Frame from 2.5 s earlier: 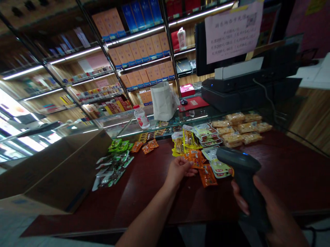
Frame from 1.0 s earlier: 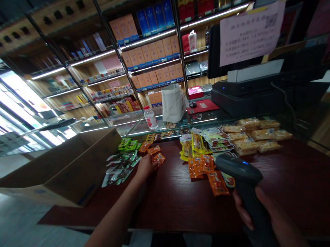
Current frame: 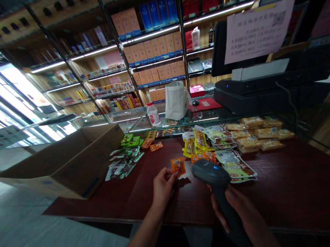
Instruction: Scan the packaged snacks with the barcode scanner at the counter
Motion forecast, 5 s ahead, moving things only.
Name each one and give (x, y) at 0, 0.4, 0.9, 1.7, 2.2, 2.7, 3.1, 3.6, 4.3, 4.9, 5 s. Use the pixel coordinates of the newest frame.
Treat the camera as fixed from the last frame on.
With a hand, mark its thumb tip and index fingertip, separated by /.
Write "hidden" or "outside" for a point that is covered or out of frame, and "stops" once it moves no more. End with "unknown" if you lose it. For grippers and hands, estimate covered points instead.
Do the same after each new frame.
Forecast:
black handheld barcode scanner: (219, 188) (217, 189) (221, 192) (225, 196) (225, 195) (227, 193) (263, 184) (256, 182) (247, 179) (227, 177) (223, 177)
small orange snack packet: (178, 165) (178, 166) (178, 165) (179, 166) (179, 166) (180, 165) (192, 163) (201, 158) (199, 155) stops
small orange snack packet: (156, 146) (156, 146) (156, 146) (156, 146) (156, 146) (156, 146) (156, 146) (156, 146) (164, 150) (161, 159) (162, 157)
left hand: (177, 172)/(174, 176) (177, 173)/(175, 176) (175, 172)/(174, 175) (176, 172)/(175, 175) (177, 172)/(175, 175) (179, 172)/(175, 175) (192, 168)/(184, 170) (200, 157)/(195, 161) (162, 154)/(164, 151) (164, 164)/(158, 162) (163, 161)/(159, 160)
right hand: (223, 189)/(210, 196) (223, 191)/(214, 210) (229, 194)/(219, 213) (232, 195)/(222, 214) (231, 197)/(222, 216) (235, 195)/(225, 213) (267, 181)/(249, 191) unknown

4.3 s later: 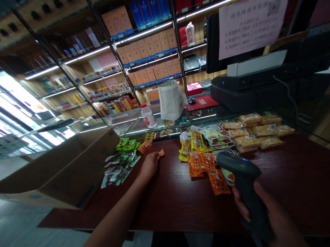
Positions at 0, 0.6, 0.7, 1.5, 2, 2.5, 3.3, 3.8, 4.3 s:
black handheld barcode scanner: (244, 184) (223, 183) (219, 183) (190, 176) (188, 177) (189, 180) (191, 183) (239, 180) (260, 185)
small orange snack packet: (160, 154) (157, 163) (157, 162) (156, 156) (157, 157) (157, 157) (157, 157) (166, 161) (203, 184)
left hand: (159, 157)/(160, 154) (160, 168)/(154, 167) (159, 166)/(155, 165) (158, 161)/(153, 164) (158, 162)/(154, 164) (158, 162)/(153, 164) (158, 162)/(153, 164) (169, 168)/(162, 171) (203, 192)/(196, 191)
right hand: (248, 181)/(235, 195) (228, 181)/(218, 193) (223, 179)/(214, 188) (191, 174)/(185, 181) (189, 175)/(185, 181) (190, 177)/(184, 184) (192, 181)/(185, 189) (243, 181)/(229, 181) (268, 184)/(247, 187)

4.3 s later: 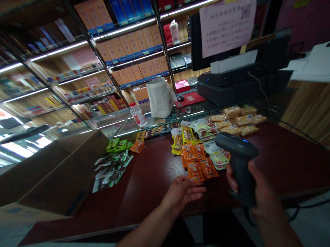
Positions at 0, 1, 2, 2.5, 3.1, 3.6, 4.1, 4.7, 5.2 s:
black handheld barcode scanner: (240, 163) (234, 164) (198, 176) (186, 179) (186, 182) (224, 168) (233, 170) (227, 167) (222, 166)
small orange snack packet: (138, 147) hidden (152, 165) (155, 165) (154, 165) (160, 162) (197, 159) (193, 161) (193, 161)
small orange snack packet: hidden hidden (135, 148) (135, 148) (135, 148) (135, 148) (135, 148) (135, 148) (150, 150)
right hand: (246, 161)/(231, 167) (238, 163)/(226, 169) (201, 173)/(193, 182) (188, 176)/(182, 184) (187, 180)/(183, 187) (226, 164)/(215, 171) (237, 167)/(224, 179) (230, 164)/(220, 174) (224, 164)/(215, 174)

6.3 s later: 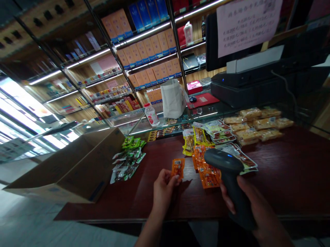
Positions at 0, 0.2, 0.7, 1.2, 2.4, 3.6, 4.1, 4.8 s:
black handheld barcode scanner: (230, 178) (224, 181) (220, 184) (223, 187) (221, 190) (261, 181) (226, 173) (185, 164)
small orange snack packet: (178, 168) (179, 168) (178, 167) (178, 166) (174, 165) (198, 155) (199, 159) (199, 159)
clear snack packet with green edge: hidden hidden hidden hidden hidden hidden (121, 161) (157, 166)
left hand: (178, 175)/(174, 177) (179, 174)/(176, 178) (177, 173)/(174, 178) (178, 174)/(175, 178) (174, 172)/(172, 176) (198, 149)/(191, 152) (119, 161)/(121, 156) (150, 177)/(155, 175)
right hand: (234, 175)/(221, 187) (228, 178)/(216, 190) (223, 181)/(214, 194) (227, 184)/(218, 196) (225, 188)/(219, 205) (263, 178)/(250, 189) unknown

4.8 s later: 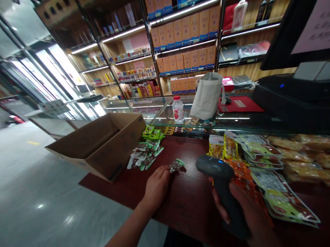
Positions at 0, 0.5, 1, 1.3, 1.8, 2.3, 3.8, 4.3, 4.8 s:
black handheld barcode scanner: (222, 185) (215, 179) (213, 175) (215, 174) (220, 179) (219, 184) (255, 179) (254, 180) (245, 179)
clear snack packet with green edge: (176, 166) (178, 166) (184, 160) (183, 158) (179, 157) (181, 155) (199, 142) stops
left hand: (168, 176)/(173, 174) (177, 172)/(172, 168) (184, 170)/(179, 168) (180, 168)/(179, 166) (175, 162)/(172, 161) (171, 159)/(171, 157) (193, 134)/(193, 136) (152, 140)/(154, 139) (143, 150)/(139, 146)
right hand: (227, 182)/(215, 188) (218, 175)/(208, 180) (214, 173)/(208, 181) (215, 174)/(209, 181) (221, 179)/(216, 189) (220, 184)/(213, 192) (257, 176)/(245, 179) (256, 180)/(252, 194) (250, 180)/(237, 190)

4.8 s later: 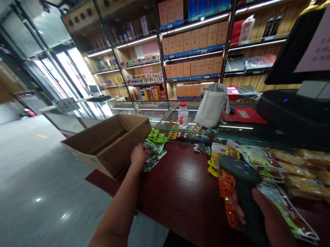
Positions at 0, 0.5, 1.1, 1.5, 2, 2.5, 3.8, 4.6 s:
black handheld barcode scanner: (245, 187) (236, 188) (223, 194) (219, 195) (217, 193) (217, 192) (243, 190) (229, 189)
clear snack packet with green edge: (147, 148) (163, 154) (177, 160) (178, 159) (178, 158) (180, 156) (198, 157) (199, 158)
left hand: (148, 151)/(145, 147) (163, 158)/(160, 155) (174, 165)/(173, 160) (170, 163)/(170, 161) (171, 162)/(170, 161) (171, 162)/(173, 164) (193, 155)/(190, 154) (140, 154)/(142, 154)
right hand: (249, 188)/(237, 197) (239, 185)/(229, 195) (225, 191)/(216, 202) (220, 194)/(213, 206) (219, 192)/(211, 208) (219, 191)/(211, 199) (247, 191)/(236, 190) (233, 186)/(222, 193)

